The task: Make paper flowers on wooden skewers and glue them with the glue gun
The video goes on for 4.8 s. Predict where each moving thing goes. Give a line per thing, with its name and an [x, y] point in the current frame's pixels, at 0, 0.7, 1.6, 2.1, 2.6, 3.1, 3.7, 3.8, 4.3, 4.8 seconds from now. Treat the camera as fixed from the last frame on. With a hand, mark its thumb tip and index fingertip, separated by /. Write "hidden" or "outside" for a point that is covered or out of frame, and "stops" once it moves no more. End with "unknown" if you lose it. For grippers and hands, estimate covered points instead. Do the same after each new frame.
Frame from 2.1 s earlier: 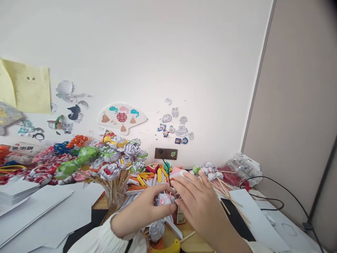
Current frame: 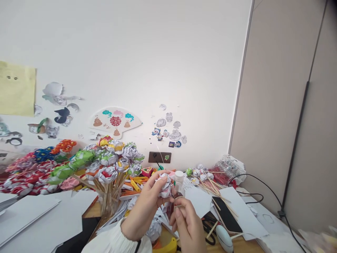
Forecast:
white and pink paper flower: [165, 186] [166, 203] [178, 238] [177, 206] [178, 206] [180, 207] [182, 213] [183, 212] [178, 209] [179, 211]
thin white wire: [162, 160] [183, 207] [179, 195] [191, 189] [195, 192] [198, 186] [203, 183] [204, 182] hidden hidden
left hand: [167, 175]/[171, 172] [158, 169]/[162, 179] [182, 196]/[182, 213] [185, 210]/[185, 200] [186, 203]/[187, 204] [185, 200]/[188, 203] [192, 221]/[194, 207] [191, 222]/[194, 206] [183, 212]/[187, 207] [174, 218]/[184, 194]
right hand: [178, 208]/[172, 206] [197, 214]/[191, 217] [182, 187]/[177, 193] [195, 184]/[191, 195] [203, 182]/[197, 190] [207, 179]/[200, 185] [207, 179]/[201, 185] [209, 179]/[203, 184] [191, 210]/[183, 207] [187, 203]/[183, 204]

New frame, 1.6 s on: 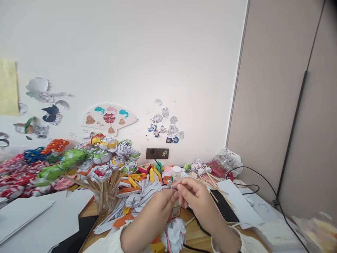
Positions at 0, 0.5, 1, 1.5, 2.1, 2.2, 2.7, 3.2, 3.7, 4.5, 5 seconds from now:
white and pink paper flower: [174, 234] [174, 201] [175, 201] [177, 203] [179, 208] [180, 208] [175, 205] [176, 207] [176, 209] [175, 211] [174, 211]
thin white wire: [175, 191] [187, 185] [192, 187] [195, 180] [200, 177] [200, 177] hidden hidden hidden hidden hidden
left hand: [179, 191]/[179, 208] [182, 205]/[182, 195] [183, 198]/[185, 199] [182, 195]/[185, 198] [189, 215]/[191, 202] [189, 216]/[191, 201] [180, 208]/[184, 202] [172, 213]/[181, 190] [169, 211]/[180, 202] [167, 215]/[177, 207] [166, 217]/[175, 209]
right hand: [178, 183]/[173, 189] [191, 179]/[188, 190] [199, 176]/[194, 185] [204, 174]/[197, 179] [204, 173]/[198, 179] [206, 173]/[199, 179] [188, 205]/[180, 203] [184, 198]/[180, 199] [182, 198]/[181, 204] [182, 203]/[179, 206] [178, 202]/[177, 210]

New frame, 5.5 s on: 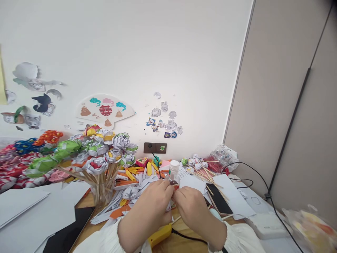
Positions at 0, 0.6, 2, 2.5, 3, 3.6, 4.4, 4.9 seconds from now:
white and pink paper flower: [171, 202] [170, 187] [167, 174] [172, 177] [163, 178] [158, 183] [159, 201] [160, 202]
thin white wire: hidden hidden hidden hidden hidden [169, 223] [181, 236] [171, 203]
left hand: [162, 210]/[171, 202] [170, 195]/[175, 172] [166, 185]/[162, 161] [175, 187]/[171, 164] [168, 170]/[166, 170] [160, 176]/[164, 181] [160, 187]/[164, 202] [160, 186]/[169, 207]
right hand: [177, 196]/[175, 205] [180, 188]/[174, 188] [172, 182]/[168, 187] [171, 185]/[166, 186] [174, 189]/[166, 190] [164, 200]/[160, 194] [166, 207]/[160, 207] [169, 203]/[168, 206]

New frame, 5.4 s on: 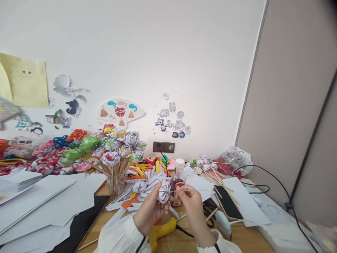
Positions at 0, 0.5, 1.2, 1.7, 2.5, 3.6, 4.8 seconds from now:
white and pink paper flower: [164, 192] [162, 190] [165, 195] [166, 211] [170, 211] [168, 201] [166, 199]
thin white wire: [176, 190] [187, 186] [187, 189] [175, 195] [173, 198] hidden hidden
left hand: [163, 181]/[170, 191] [159, 180]/[168, 188] [165, 182]/[175, 197] [175, 198]/[174, 199] [172, 196]/[169, 205] [170, 188]/[172, 191] [166, 194]/[170, 193]
right hand: [177, 186]/[176, 197] [186, 185]/[186, 182] [183, 188]/[182, 189] [178, 188]/[179, 188] [175, 194]/[175, 198] [176, 193]/[173, 192] [175, 197]/[171, 193]

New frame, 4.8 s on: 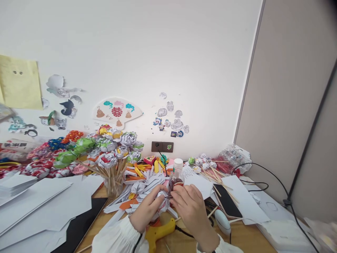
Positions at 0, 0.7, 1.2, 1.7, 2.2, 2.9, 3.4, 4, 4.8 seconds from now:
white and pink paper flower: [164, 200] [164, 203] [167, 195] [168, 197] [166, 200] [164, 210] [162, 210] [162, 215] [164, 208]
thin white wire: hidden hidden hidden [178, 191] [196, 190] hidden hidden hidden hidden
left hand: [164, 195]/[169, 194] [165, 188]/[174, 207] [173, 200]/[171, 186] [172, 205]/[169, 186] [169, 204]/[170, 193] [170, 203]/[168, 204] [170, 196]/[165, 202] [171, 202]/[165, 207] [169, 194]/[170, 197]
right hand: [173, 198]/[169, 194] [175, 200]/[171, 202] [178, 194]/[176, 199] [178, 191]/[176, 196] [177, 192]/[175, 199] [171, 198]/[170, 199] [184, 188]/[188, 171] [167, 207]/[159, 206] [171, 197]/[169, 201]

